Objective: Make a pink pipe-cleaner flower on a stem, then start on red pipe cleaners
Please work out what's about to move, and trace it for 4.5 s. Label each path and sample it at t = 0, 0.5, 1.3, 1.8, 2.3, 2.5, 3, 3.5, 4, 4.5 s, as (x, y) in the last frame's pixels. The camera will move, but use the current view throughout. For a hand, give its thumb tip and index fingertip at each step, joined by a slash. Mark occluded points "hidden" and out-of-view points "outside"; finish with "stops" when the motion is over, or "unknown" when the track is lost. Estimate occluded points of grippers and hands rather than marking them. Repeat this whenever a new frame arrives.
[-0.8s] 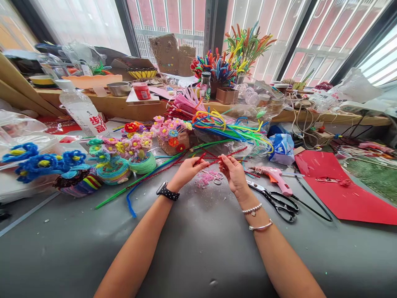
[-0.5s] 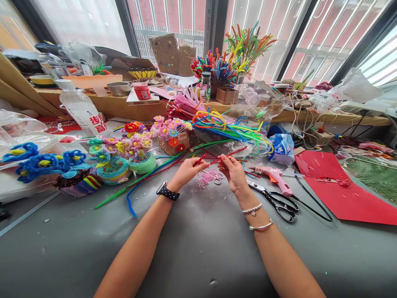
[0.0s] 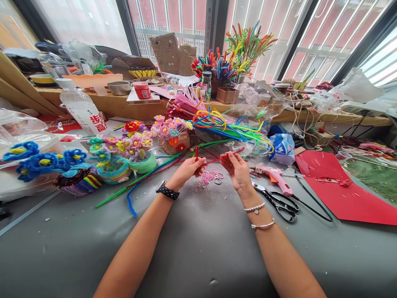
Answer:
red pipe cleaner: (213, 161) (212, 160) (209, 160) (208, 161) (207, 162) (207, 163) (205, 163) (205, 162) (205, 164) (208, 164)
left hand: (208, 160)/(206, 169) (203, 155)/(204, 162) (207, 159)/(204, 162) (204, 157)/(204, 157) (203, 157)/(203, 156) (204, 156)/(203, 156) (202, 155)/(199, 159) (201, 155)/(197, 161) (200, 156)/(198, 157) (210, 170)/(202, 176)
right hand: (230, 154)/(228, 155) (231, 154)/(230, 154) (219, 159)/(217, 158) (215, 163)/(211, 161) (214, 164)/(210, 164) (212, 166)/(208, 166) (206, 172)/(206, 163) (212, 167)/(209, 166) (213, 169)/(211, 170) (213, 166)/(211, 164)

